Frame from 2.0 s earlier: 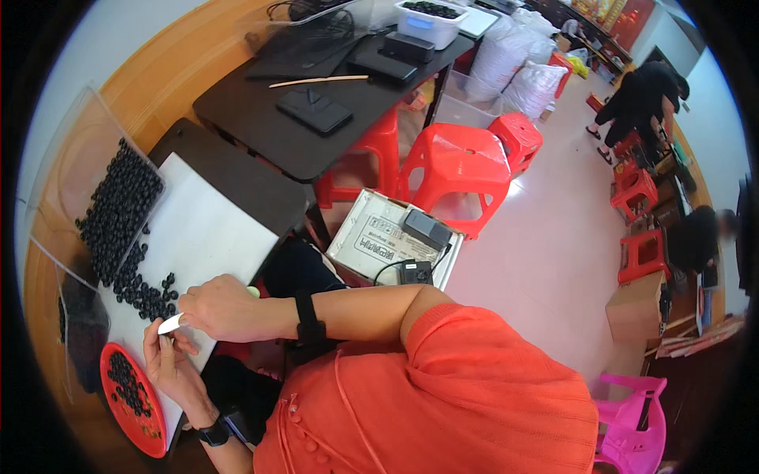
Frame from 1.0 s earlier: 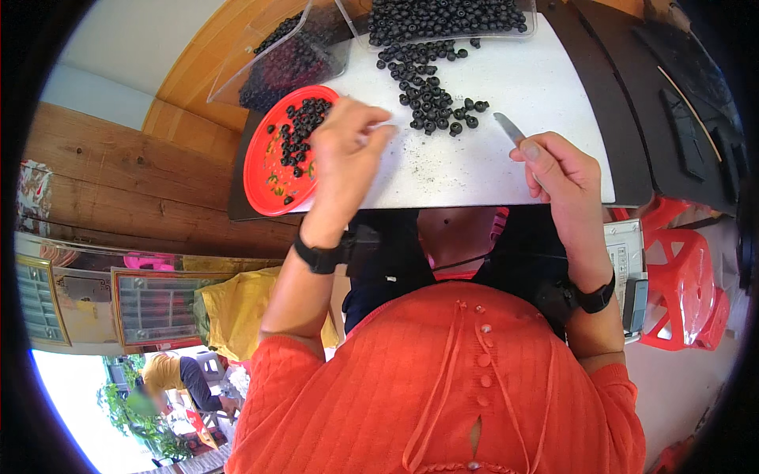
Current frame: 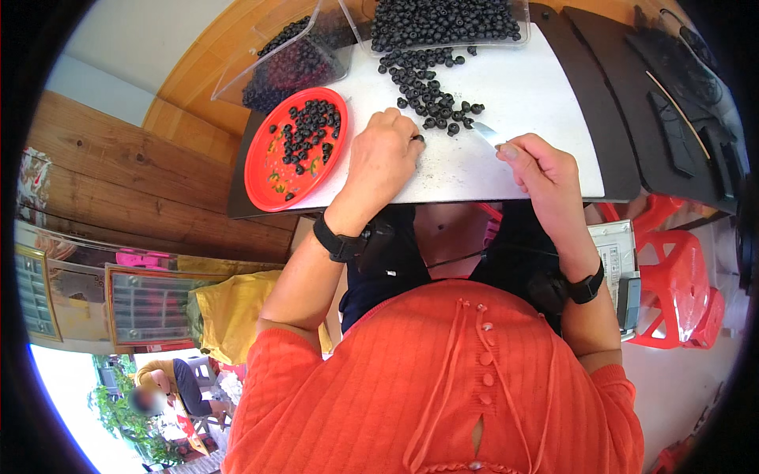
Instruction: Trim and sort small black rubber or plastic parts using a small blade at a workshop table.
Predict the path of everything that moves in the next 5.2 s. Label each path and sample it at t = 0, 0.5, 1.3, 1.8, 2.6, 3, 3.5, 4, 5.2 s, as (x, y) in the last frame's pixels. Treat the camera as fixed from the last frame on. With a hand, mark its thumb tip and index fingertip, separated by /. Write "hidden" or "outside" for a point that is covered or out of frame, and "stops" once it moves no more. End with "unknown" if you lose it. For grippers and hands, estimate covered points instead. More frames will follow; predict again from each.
small metal blade: (489, 135) (481, 139) (465, 144) (465, 144) (466, 146) (463, 148) (482, 139) (492, 131) (464, 141)
small black rubber part: (419, 140) (434, 142) (440, 145) (440, 143) (441, 145) (440, 147) (383, 129) hidden hidden
small black rubber part: hidden hidden hidden hidden hidden hidden (452, 130) (452, 128) (437, 144)
left hand: (417, 141)/(413, 130) (431, 148)/(433, 133) (432, 144)/(449, 132) (430, 142)/(450, 125) (435, 147)/(453, 127) (436, 148)/(452, 133) (377, 133)/(390, 110) (441, 137)/(440, 124) (431, 144)/(446, 130)
right hand: (504, 150)/(504, 159) (495, 149)/(502, 156) (481, 152)/(493, 163) (482, 153)/(492, 164) (483, 155)/(493, 164) (481, 159)/(493, 166) (498, 152)/(497, 158) (507, 147)/(500, 158) (481, 150)/(492, 160)

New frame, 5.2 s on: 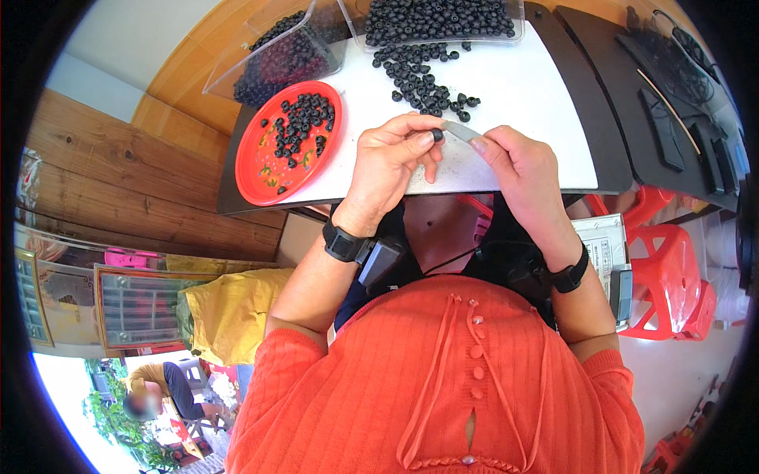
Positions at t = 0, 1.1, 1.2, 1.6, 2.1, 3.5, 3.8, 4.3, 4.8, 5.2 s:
small metal blade: (461, 133) (461, 134) (461, 134) (456, 142) (461, 137) (466, 135) (461, 137) (456, 146) (505, 111) (506, 124)
small black rubber part: (436, 135) (439, 131) (439, 132) (436, 132) (439, 134) (439, 136) (441, 135) (437, 141) (325, 122) hidden
left hand: (429, 135)/(444, 122) (428, 134)/(444, 116) (429, 133)/(444, 117) (426, 133)/(443, 119) (428, 136)/(444, 118) (427, 138)/(444, 120) (430, 138)/(447, 119) (434, 142)/(449, 128) (333, 128)/(336, 111) (395, 103)/(401, 94)
right hand: (478, 142)/(489, 152) (480, 141)/(488, 152) (480, 142)/(488, 154) (475, 148)/(484, 157) (479, 145)/(488, 154) (482, 145)/(489, 153) (479, 146)/(488, 155) (474, 153)/(485, 158) (522, 122)/(525, 131) (523, 131)/(527, 140)

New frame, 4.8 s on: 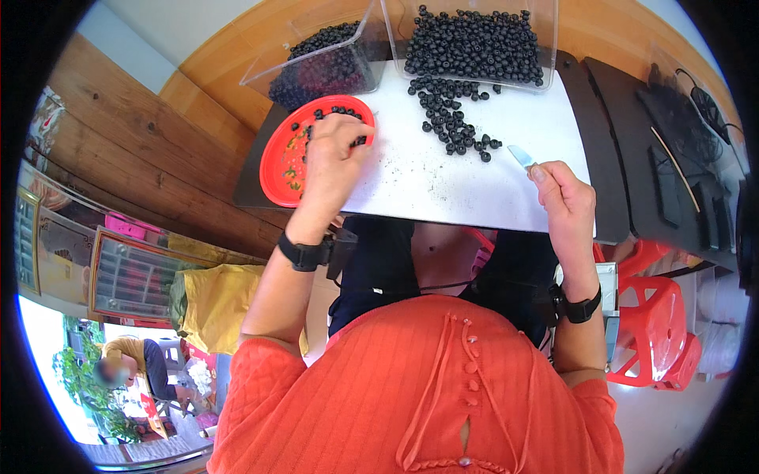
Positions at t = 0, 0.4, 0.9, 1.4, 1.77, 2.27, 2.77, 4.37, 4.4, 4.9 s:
small metal blade: (523, 158) (522, 169) (512, 169) (471, 165) (475, 161) (473, 159) (469, 161) (512, 152) stops
small black rubber part: (427, 127) (429, 125) (436, 156) (450, 160) (451, 157) (455, 157) (453, 160) hidden hidden hidden
left hand: (364, 146)/(370, 131) (423, 131)/(429, 123) (432, 162)/(431, 156) (449, 166)/(461, 156) (445, 155)/(460, 144) (448, 157)/(463, 145) (447, 157)/(462, 145) (365, 146)/(372, 131) (378, 150)/(385, 135) (476, 155)/(483, 148)
right hand: (537, 169)/(538, 177) (536, 178)/(539, 186) (527, 177)/(533, 185) (485, 175)/(494, 178) (489, 172)/(496, 176) (487, 171)/(496, 179) (486, 172)/(496, 182) (525, 162)/(530, 170) stops

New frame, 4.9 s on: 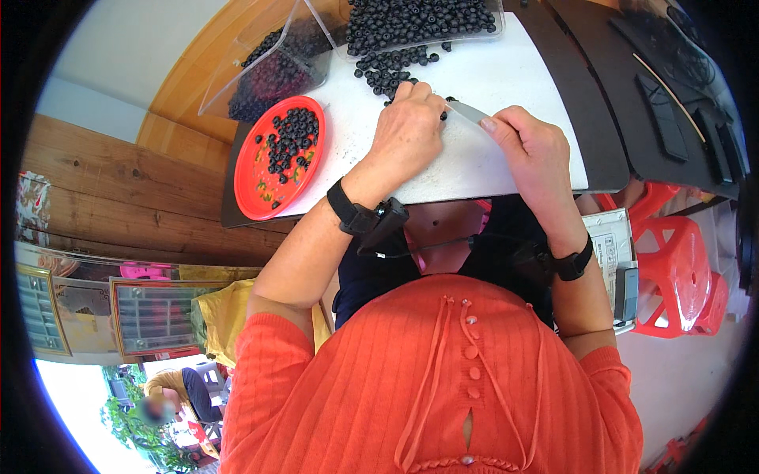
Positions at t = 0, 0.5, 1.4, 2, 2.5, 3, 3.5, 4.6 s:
small metal blade: (470, 113) (470, 111) (471, 117) (450, 131) (439, 136) (436, 137) (433, 139) (480, 93)
small black rubber part: (442, 115) (438, 129) (420, 144) (417, 135) (414, 138) (411, 139) (409, 141) hidden
left hand: (436, 123)/(442, 113) (438, 131)/(440, 119) (416, 151)/(420, 133) (418, 144)/(419, 133) (404, 139)/(415, 123) (405, 141)/(423, 123) (403, 140)/(418, 125) (391, 141)/(384, 121)
right hand: (487, 122)/(496, 128) (486, 121)/(497, 126) (486, 125)/(499, 128) (464, 141)/(476, 140) (454, 143)/(468, 146) (454, 144)/(466, 148) (449, 147)/(465, 152) (505, 95)/(510, 95)

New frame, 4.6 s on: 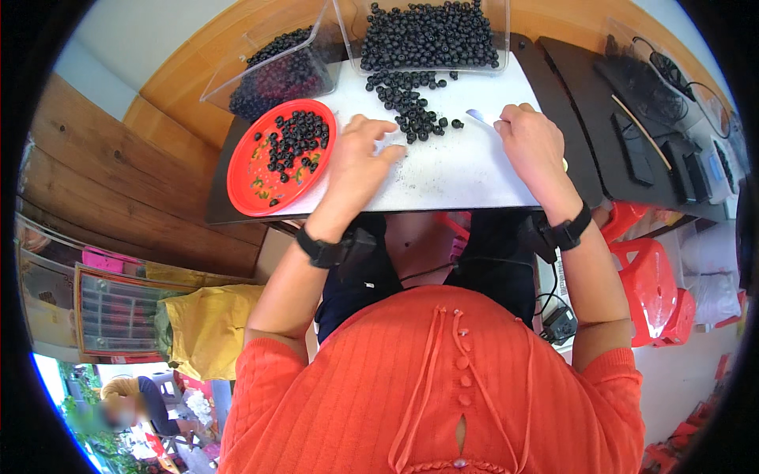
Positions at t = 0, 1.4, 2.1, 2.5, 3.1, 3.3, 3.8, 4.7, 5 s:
small metal blade: (482, 120) (469, 131) (479, 149) (472, 144) (459, 149) (449, 153) stops
small black rubber part: hidden (435, 140) (435, 158) (429, 169) (430, 157) (428, 154) stops
left hand: (399, 152)/(394, 133) (436, 147)/(432, 139) (424, 158)/(436, 151) (417, 181)/(417, 157) (431, 164)/(437, 152) (423, 158)/(432, 148) (419, 153)/(432, 139) stops
right hand: (503, 124)/(506, 124) (485, 147)/(488, 142) (496, 163)/(504, 159) (493, 158)/(498, 155) (476, 153)/(486, 156) (465, 156)/(477, 163) (460, 157)/(474, 167) stops

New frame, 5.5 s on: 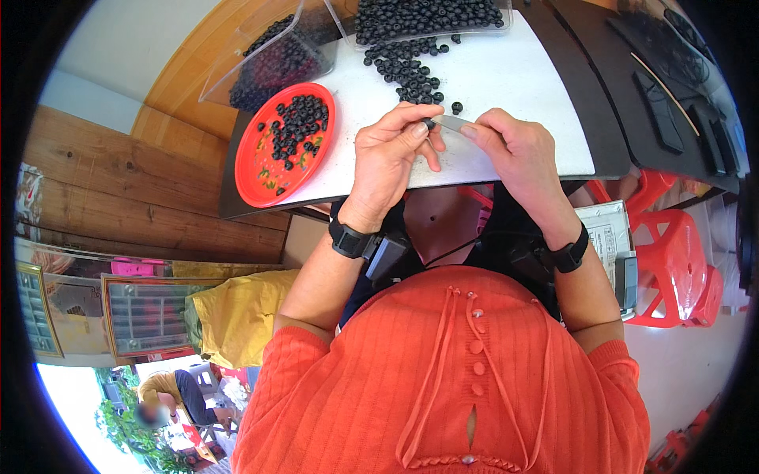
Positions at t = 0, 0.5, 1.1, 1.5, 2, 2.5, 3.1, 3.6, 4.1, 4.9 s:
small metal blade: (452, 123) (452, 124) (450, 126) (484, 98) (501, 107) (471, 119) (441, 129) stops
small black rubber part: (457, 108) (457, 108) (457, 108) (457, 108) (445, 111) (434, 115) (417, 118) (417, 121) stops
left hand: (424, 126)/(438, 108) (425, 126)/(440, 107) (427, 125)/(440, 108) (294, 121)/(296, 105) (455, 110)/(455, 102) (429, 120)/(434, 110) (404, 121)/(421, 111) stops
right hand: (468, 128)/(481, 137) (470, 129)/(480, 134) (466, 131)/(480, 138) (502, 109)/(508, 120) (515, 112)/(529, 125) (487, 124)/(502, 132) (457, 133)/(470, 140) (459, 131)/(472, 139) stops

